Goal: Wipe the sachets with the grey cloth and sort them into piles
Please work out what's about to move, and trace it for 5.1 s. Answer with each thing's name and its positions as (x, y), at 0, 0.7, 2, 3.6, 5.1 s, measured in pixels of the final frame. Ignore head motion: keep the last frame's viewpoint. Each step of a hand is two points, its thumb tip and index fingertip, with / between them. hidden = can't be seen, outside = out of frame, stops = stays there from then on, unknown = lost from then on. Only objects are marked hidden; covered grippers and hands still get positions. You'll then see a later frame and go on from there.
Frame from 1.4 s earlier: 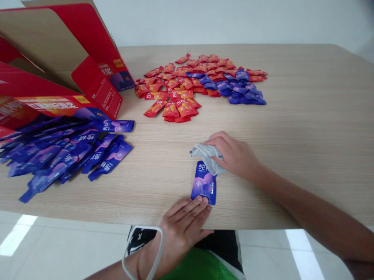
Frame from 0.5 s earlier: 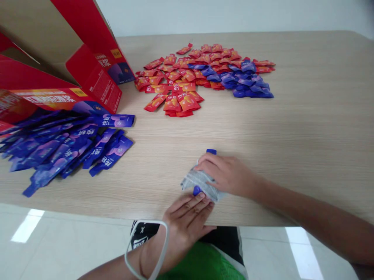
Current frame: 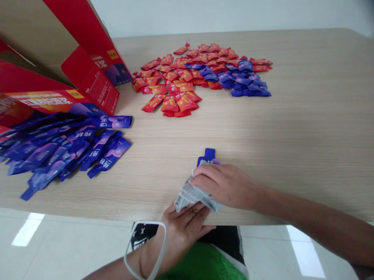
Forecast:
grey cloth: (196, 196) (197, 199) (230, 142) (226, 145) (223, 154)
left hand: (214, 225)/(211, 208) (213, 225)/(211, 209) (205, 190)/(196, 183) (54, 175)/(60, 163) (174, 223)/(177, 226)
right hand: (202, 185)/(195, 183) (202, 188)/(196, 186) (229, 137)/(226, 128) (223, 141)/(220, 135) (218, 149)/(215, 144)

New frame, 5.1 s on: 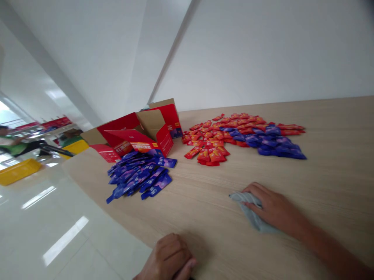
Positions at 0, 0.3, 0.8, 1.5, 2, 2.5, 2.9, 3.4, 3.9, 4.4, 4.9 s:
grey cloth: (251, 210) (257, 213) (249, 211) (248, 209) (264, 196) (267, 195) (258, 194) (236, 208) (227, 224) (217, 245) (230, 209)
blue sachet: hidden hidden hidden hidden (260, 211) (235, 226) (231, 227) (225, 227) (224, 232) (232, 219) (226, 228)
left hand: (194, 261)/(196, 267) (248, 201)/(239, 205) (259, 144)/(258, 137) (252, 140)/(251, 133) (221, 222)/(247, 215) (227, 273)/(232, 250) outside/(228, 264) outside/(230, 262) outside/(233, 264) outside/(231, 268) outside/(233, 264)
right hand: (246, 202)/(243, 196) (245, 202)/(242, 194) (242, 208)/(242, 197) (243, 207)/(242, 195) (257, 189)/(257, 183) (260, 187)/(260, 182) (255, 189)/(255, 180) (238, 206)/(235, 199) (231, 218)/(227, 211) (224, 232)/(218, 228) (235, 210)/(227, 199)

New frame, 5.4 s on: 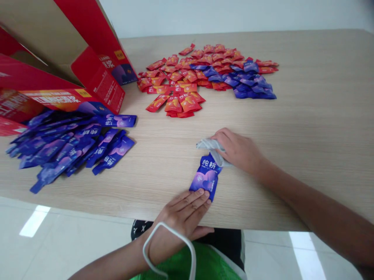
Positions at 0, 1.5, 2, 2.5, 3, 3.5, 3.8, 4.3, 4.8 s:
grey cloth: (213, 151) (233, 140) (233, 142) (227, 147) (225, 151) (230, 152) stops
blue sachet: (206, 177) (29, 148) (102, 146) (109, 137) stops
left hand: (214, 232)/(213, 204) (63, 155)/(73, 132) (107, 155)/(109, 142) (169, 180)/(171, 179) (239, 109)/(239, 101) (260, 95)/(260, 85) (258, 96)/(260, 88) (257, 98)/(258, 91) (252, 98)/(253, 91)
right hand: (216, 149)/(213, 142) (233, 135)/(232, 129) (231, 136)/(231, 130) (225, 140)/(223, 136) (221, 145)/(220, 139) (225, 146)/(222, 138) (225, 145)/(222, 138) (225, 146)/(222, 135) (224, 145)/(224, 139)

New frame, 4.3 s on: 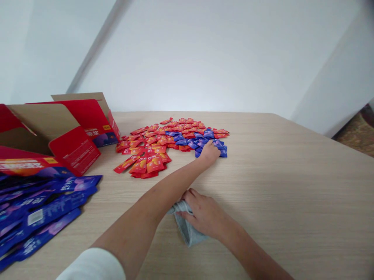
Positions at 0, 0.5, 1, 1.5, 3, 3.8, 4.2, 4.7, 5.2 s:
grey cloth: (187, 222) (186, 222) (186, 221) (188, 224) (201, 208) (166, 242) (179, 221) (171, 236) (149, 272)
blue sachet: hidden hidden (211, 156) (214, 158) (150, 259) (158, 273) (164, 264) (161, 265) (164, 257)
left hand: (218, 158)/(218, 152) (213, 158)/(213, 153) (211, 167)/(211, 162) (218, 162)/(213, 155) (150, 250)/(156, 224) outside outside outside outside
right hand: (181, 213)/(180, 199) (180, 213)/(182, 204) (180, 213)/(183, 204) (181, 214)/(182, 202) (193, 199)/(197, 195) (166, 237)/(167, 224) (181, 216)/(182, 208) (176, 229)/(175, 221) (160, 253)/(158, 249)

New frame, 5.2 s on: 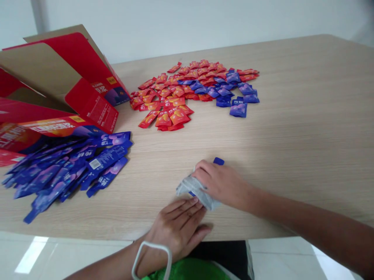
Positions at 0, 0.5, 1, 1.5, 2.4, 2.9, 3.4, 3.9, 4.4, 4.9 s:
grey cloth: (196, 191) (192, 200) (210, 160) (212, 158) (220, 146) (228, 140) (228, 141) (227, 142) (219, 158) (220, 163)
blue sachet: (207, 182) (208, 177) (206, 184) (206, 182) (208, 178) (212, 175) (138, 155) (108, 143) (114, 141) (114, 141)
left hand: (209, 229)/(209, 213) (209, 226)/(209, 215) (209, 225)/(210, 211) (207, 223)/(210, 211) (214, 203)/(211, 182) (216, 195)/(209, 168) (117, 170)/(133, 155) (93, 170)/(108, 154) (166, 180)/(165, 179) (183, 173)/(174, 181)
right hand: (202, 180)/(199, 178) (201, 185)/(196, 184) (211, 159)/(207, 152) (215, 155)/(212, 148) (220, 140)/(220, 135) (226, 134)/(227, 130) (227, 135)/(228, 130) (225, 137)/(226, 132) (215, 151)/(213, 147) (214, 157)/(213, 152)

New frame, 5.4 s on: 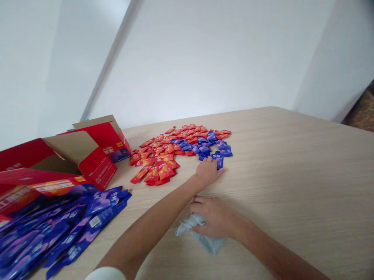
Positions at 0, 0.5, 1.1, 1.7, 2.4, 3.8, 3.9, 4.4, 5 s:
grey cloth: (200, 232) (202, 230) (221, 212) (220, 210) (192, 221) outside (178, 250) outside (202, 196)
blue sachet: (217, 161) (221, 160) (204, 205) (184, 256) (182, 252) (182, 246) (180, 266) (183, 246) (182, 250)
left hand: (224, 169)/(217, 164) (222, 171)/(218, 164) (180, 211)/(191, 200) outside/(193, 273) outside outside outside outside outside
right hand: (193, 232)/(192, 219) (194, 231)/(195, 218) (207, 210)/(211, 202) (208, 208)/(214, 202) (190, 216)/(187, 205) (175, 269)/(170, 266) (179, 248)/(175, 239) (173, 266)/(167, 264) (201, 192)/(199, 184)

